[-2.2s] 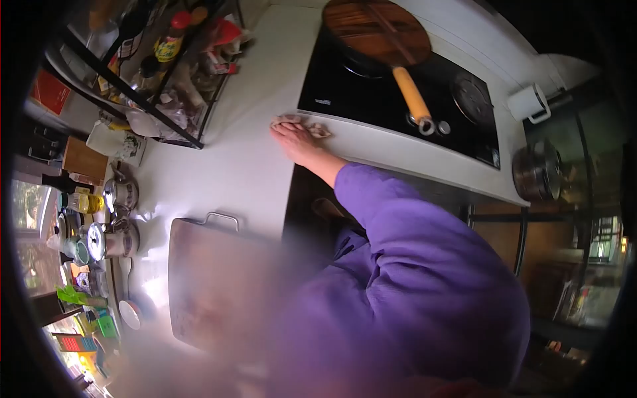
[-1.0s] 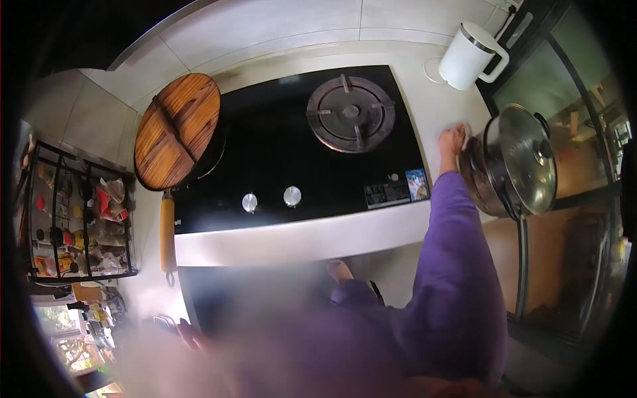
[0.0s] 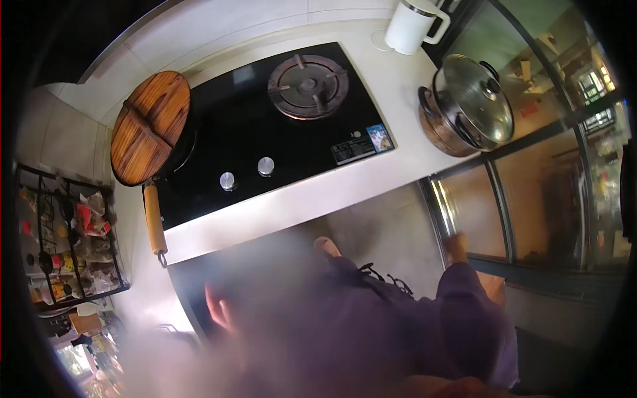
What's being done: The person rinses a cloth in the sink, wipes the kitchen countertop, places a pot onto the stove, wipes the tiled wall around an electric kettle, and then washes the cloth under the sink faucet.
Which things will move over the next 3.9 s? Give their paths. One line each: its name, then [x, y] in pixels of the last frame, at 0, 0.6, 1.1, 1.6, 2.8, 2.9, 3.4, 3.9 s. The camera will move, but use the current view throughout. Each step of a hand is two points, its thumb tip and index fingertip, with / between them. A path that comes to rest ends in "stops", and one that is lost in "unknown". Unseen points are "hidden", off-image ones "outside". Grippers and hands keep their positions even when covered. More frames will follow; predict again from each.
beige cleaning cloth: [453, 244] [504, 126] hidden hidden [396, 53] [408, 71] [403, 157] [459, 117]
steel steamer pot with glass lid: [466, 106] [466, 106] [462, 104] [384, 43] [307, 82] [313, 87] [307, 47] [307, 47]
left hand: [221, 298]/[208, 281] [412, 106]/[406, 107] [416, 94]/[411, 107] [308, 47]/[311, 64] [224, 74]/[231, 78] [226, 80]/[232, 85] [262, 147]/[273, 151] [275, 140]/[285, 141]
right hand: [451, 223]/[449, 226] [509, 110]/[504, 114] [505, 102]/[493, 100] [446, 31]/[435, 34] [393, 34]/[388, 40] [402, 59]/[397, 60] [396, 176]/[393, 162] [447, 126]/[452, 115]

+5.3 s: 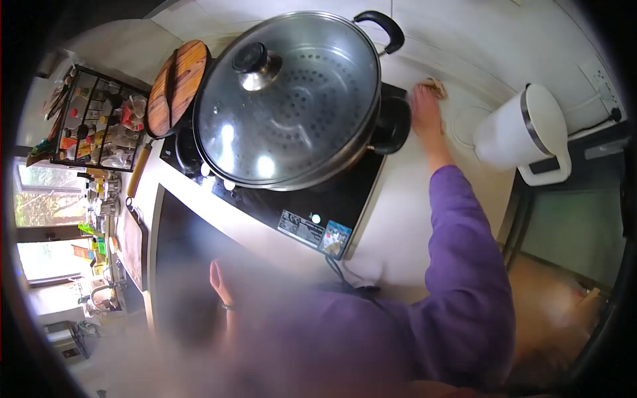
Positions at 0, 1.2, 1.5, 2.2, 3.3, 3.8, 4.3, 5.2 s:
beige cleaning cloth: [433, 90] [423, 77] [405, 162] [400, 54] hidden [423, 103] [432, 338] [521, 218]
white electric kettle: [522, 131] [522, 131] [522, 131] [522, 131] [522, 131] [522, 131] [522, 131] [521, 144]
left hand: [216, 263]/[225, 263] [214, 268]/[223, 268] [220, 253]/[229, 252] [217, 253]/[226, 253] [207, 266]/[216, 264] [210, 280]/[219, 278] [205, 273]/[212, 271] [414, 248]/[422, 234]
right hand: [411, 98]/[415, 85] [415, 96]/[410, 80] [407, 173]/[398, 159] [411, 66]/[408, 60] [397, 78]/[391, 74] [419, 128]/[416, 118] [423, 339]/[426, 337] [526, 193]/[527, 190]

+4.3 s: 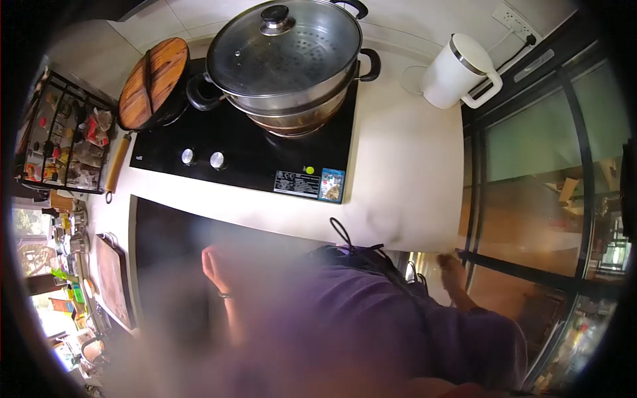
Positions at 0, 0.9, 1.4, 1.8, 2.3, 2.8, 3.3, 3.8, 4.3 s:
beige cleaning cloth: [448, 259] [477, 124] [482, 125] [486, 127] [370, 71] [460, 65] [397, 49] [414, 41] [472, 7]
white electric kettle: [459, 72] [458, 76] [438, 96] [405, 124] [409, 174] [415, 170] [417, 160] [411, 172] [425, 98]
left hand: [208, 252]/[216, 249] [412, 135]/[413, 126] [434, 120]/[428, 110] [391, 156]/[389, 143] [381, 184]/[366, 183] [379, 172]/[365, 180] [386, 163]/[373, 173] [368, 154]/[357, 169] [392, 90]/[386, 94]
right hand: [440, 264]/[442, 261] [474, 103]/[473, 104] [414, 133]/[420, 118] [493, 116]/[487, 114] [372, 92]/[371, 82] [447, 63]/[448, 66] [408, 56]/[406, 53] [412, 49]/[407, 42] [469, 8]/[472, 4]

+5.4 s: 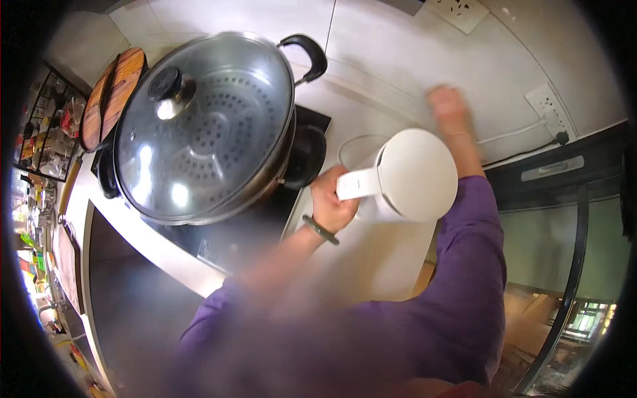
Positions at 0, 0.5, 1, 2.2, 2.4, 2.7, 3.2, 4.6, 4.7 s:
beige cleaning cloth: [441, 94] [333, 77] [400, 108] [474, 180] [448, 152] [425, 205] [351, 315] [222, 310] [201, 294]
white electric kettle: [406, 177] [397, 175] [394, 165] [400, 165] [400, 168] [394, 181] [358, 202] stops
left hand: [359, 183]/[348, 187] [356, 186]/[342, 189] [357, 194]/[347, 192] [357, 187]/[353, 183] [356, 185]/[353, 182] [360, 185]/[356, 175] [228, 311]/[215, 287] [139, 334]/[133, 325] [142, 336]/[135, 327]
right hand: [439, 105]/[439, 97] [339, 81]/[331, 77] [404, 123]/[397, 114] [478, 180]/[482, 171] [433, 160]/[434, 149] [418, 222]/[417, 208] [330, 323]/[336, 314] [206, 307]/[199, 292] [191, 298]/[180, 282]

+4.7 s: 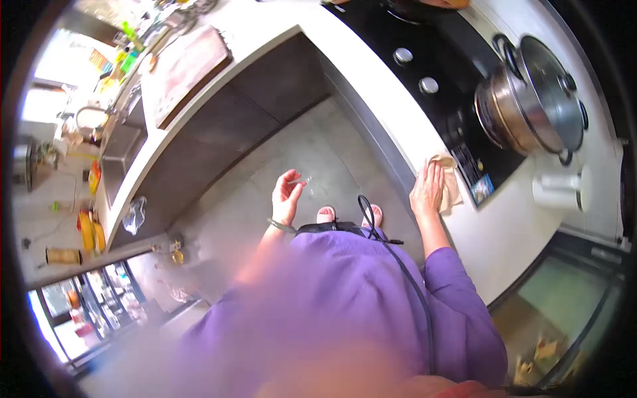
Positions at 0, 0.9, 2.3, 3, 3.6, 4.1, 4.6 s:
beige cleaning cloth: [446, 181] [358, 41] outside outside outside [241, 10] [235, 21]
left hand: [300, 185]/[294, 171] [264, 210]/[254, 203] [207, 141]/[204, 144] [208, 124]/[205, 127] [210, 142]/[206, 144] [206, 151]/[202, 155] [201, 152]/[199, 157]
right hand: [421, 179]/[427, 159] [347, 55]/[345, 40] outside outside [263, 2]/outside [255, 12]/[246, 12] [245, 22]/[237, 22]

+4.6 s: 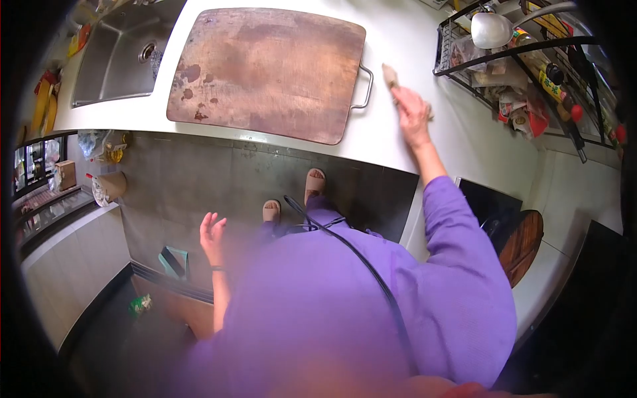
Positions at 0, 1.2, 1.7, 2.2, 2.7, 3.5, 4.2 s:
beige cleaning cloth: [396, 84] [148, 101] [76, 116] [99, 58] [113, 51] stops
left hand: [217, 224]/[209, 213] [115, 251]/[111, 246] [81, 202]/[79, 199] [69, 160]/[68, 154] [58, 122]/[61, 112] [108, 40]/[115, 39] [109, 37]/[119, 33]
right hand: [402, 104]/[396, 91] [143, 106]/[148, 91] [83, 122]/[78, 118] [99, 54]/[100, 49] [110, 27]/[112, 22] [134, 1]/outside [115, 36]/[110, 45]

